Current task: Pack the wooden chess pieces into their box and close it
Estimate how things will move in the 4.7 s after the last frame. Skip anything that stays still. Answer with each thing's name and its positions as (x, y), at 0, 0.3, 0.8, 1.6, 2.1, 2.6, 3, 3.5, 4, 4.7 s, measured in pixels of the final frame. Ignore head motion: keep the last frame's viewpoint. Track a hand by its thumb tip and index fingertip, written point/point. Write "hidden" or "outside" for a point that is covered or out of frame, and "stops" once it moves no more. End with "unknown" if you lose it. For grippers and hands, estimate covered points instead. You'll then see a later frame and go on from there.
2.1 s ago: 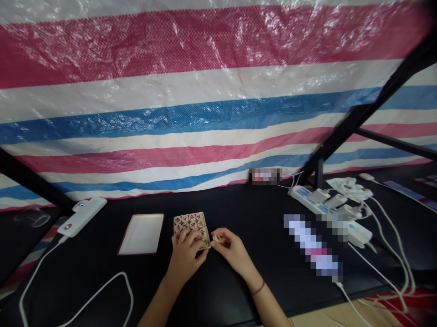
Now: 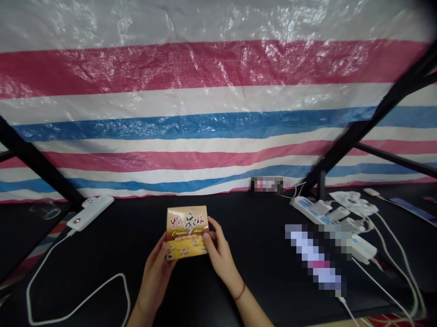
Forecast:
left hand: (166, 241)/(169, 232) (175, 232)/(177, 227) (174, 240)/(176, 235) (170, 220)/(168, 228) (171, 222)/(168, 231) stops
right hand: (207, 234)/(207, 219) (208, 224)/(206, 218) (206, 233)/(205, 224) (213, 216)/(215, 223) (213, 216)/(215, 223) (213, 216)/(216, 224) (213, 218)/(216, 226) stops

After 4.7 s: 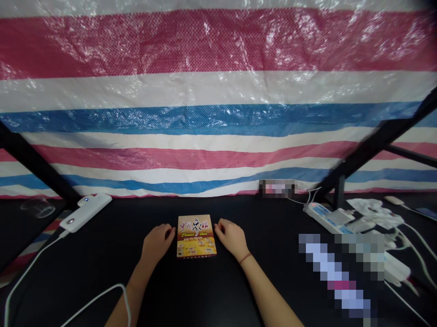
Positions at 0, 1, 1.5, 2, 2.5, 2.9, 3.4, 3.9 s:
yellow printed box lid: (195, 235) (195, 235) (196, 236) (191, 233) (159, 240) (155, 236) (153, 240) (153, 240)
left hand: (172, 229)/(169, 238) (172, 228)/(171, 235) (181, 229)/(184, 224) (178, 229)/(181, 225) (150, 215)/(158, 208) (146, 224)/(148, 214) (172, 228)/(174, 233) (174, 232)/(180, 231)
right hand: (218, 225)/(220, 233) (218, 226)/(221, 234) (213, 223)/(213, 231) (206, 219)/(205, 218) (160, 215)/(158, 215) (209, 213)/(207, 213) (214, 226)/(209, 226) (212, 228)/(207, 230)

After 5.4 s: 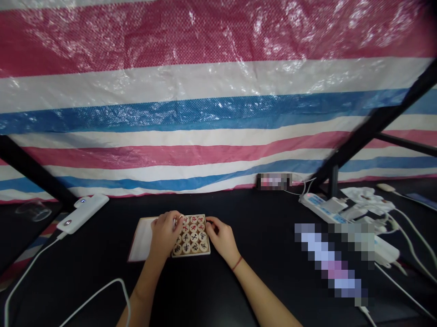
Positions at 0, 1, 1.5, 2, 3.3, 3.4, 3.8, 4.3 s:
round wooden chess piece: hidden (223, 213) (217, 213) (214, 214) (211, 210) stops
round wooden chess piece: hidden hidden hidden hidden (196, 225) (197, 224) (216, 212) (216, 213)
left hand: (181, 218)/(181, 218) (175, 220)/(175, 220) (176, 222)/(177, 221) (177, 222)/(178, 222) (195, 224)/(197, 223) (196, 223)/(197, 222) (183, 219)/(186, 216) (183, 220)/(186, 218)
right hand: (208, 224)/(204, 220) (224, 215)/(222, 212) (219, 215)/(216, 212) (217, 215)/(216, 211) (198, 232)/(195, 223) (201, 228)/(198, 220) (219, 216)/(216, 214) (218, 217)/(215, 214)

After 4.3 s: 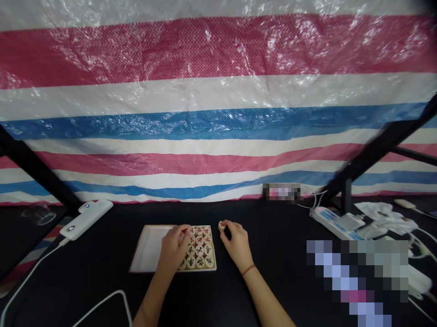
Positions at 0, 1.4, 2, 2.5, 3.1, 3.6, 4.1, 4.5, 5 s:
round wooden chess piece: hidden (192, 231) (221, 224) (226, 222) stops
round wooden chess piece: hidden hidden (197, 230) (198, 230) (230, 219) (226, 219) stops
round wooden chess piece: hidden hidden hidden hidden hidden hidden hidden (203, 229) (233, 219)
left hand: (188, 231)/(191, 229) (191, 232)/(190, 233) (197, 232)/(195, 229) (198, 236)/(199, 225) (201, 240)/(204, 230) (198, 237)/(201, 232) (194, 228)/(192, 235) (202, 231)/(200, 231) (199, 229)/(197, 223)
right hand: (224, 229)/(221, 226) (222, 226)/(217, 225) (221, 227)/(219, 220) (224, 225)/(223, 222) (231, 221)/(229, 217) (229, 224)/(225, 219) (231, 222)/(226, 220) (214, 233)/(210, 230) (233, 222)/(231, 214)

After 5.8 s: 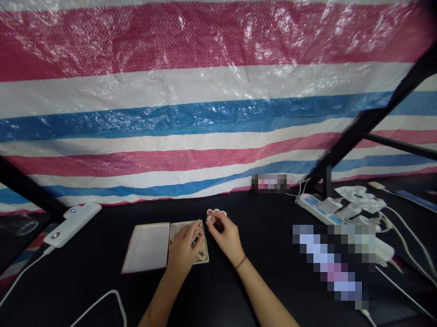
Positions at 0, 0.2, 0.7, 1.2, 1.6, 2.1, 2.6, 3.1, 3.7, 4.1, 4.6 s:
round wooden chess piece: (211, 219) (226, 211) (224, 212) stops
round wooden chess piece: hidden hidden hidden hidden hidden (199, 221) (232, 211) (229, 214) stops
round wooden chess piece: hidden hidden hidden hidden hidden hidden (193, 218) (201, 226) (238, 211) (236, 214) (236, 215)
left hand: (199, 234)/(201, 223) (195, 233)/(199, 223) (194, 233)/(200, 228) (186, 229)/(190, 226) (193, 224)/(192, 228) (197, 224)/(197, 224) (193, 222)/(190, 216) (200, 226)/(202, 220) (200, 229)/(199, 219) stops
right hand: (211, 221)/(210, 217) (226, 212)/(226, 209) (225, 216)/(223, 213) (225, 216)/(223, 213) (210, 225)/(207, 223) (204, 231)/(201, 222) (231, 213)/(230, 210) (221, 219)/(220, 213) (238, 216)/(237, 210) (238, 217)/(236, 213) (235, 218)/(233, 210)

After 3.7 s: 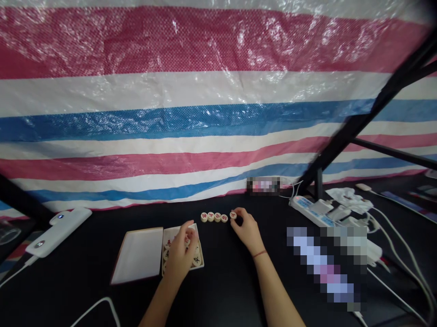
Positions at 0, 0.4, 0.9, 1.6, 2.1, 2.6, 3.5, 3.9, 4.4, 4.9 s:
round wooden chess piece: (234, 214) (231, 217) (231, 219) (230, 218) (230, 218) (230, 218) (230, 218) (230, 218) (230, 217) (223, 215)
left hand: (195, 234)/(194, 223) (193, 234)/(194, 224) (192, 233)/(194, 226) (188, 232)/(192, 228) (169, 230)/(171, 231) (170, 237)/(174, 240) (174, 244)/(179, 243) stops
right hand: (233, 219)/(232, 213) (234, 221)/(231, 216) (230, 222)/(229, 214) (231, 219)/(231, 213) (199, 234)/(194, 232) (201, 235)/(194, 237) (204, 233)/(197, 235) (204, 234)/(196, 235) (233, 222)/(231, 215) (225, 220)/(222, 216)

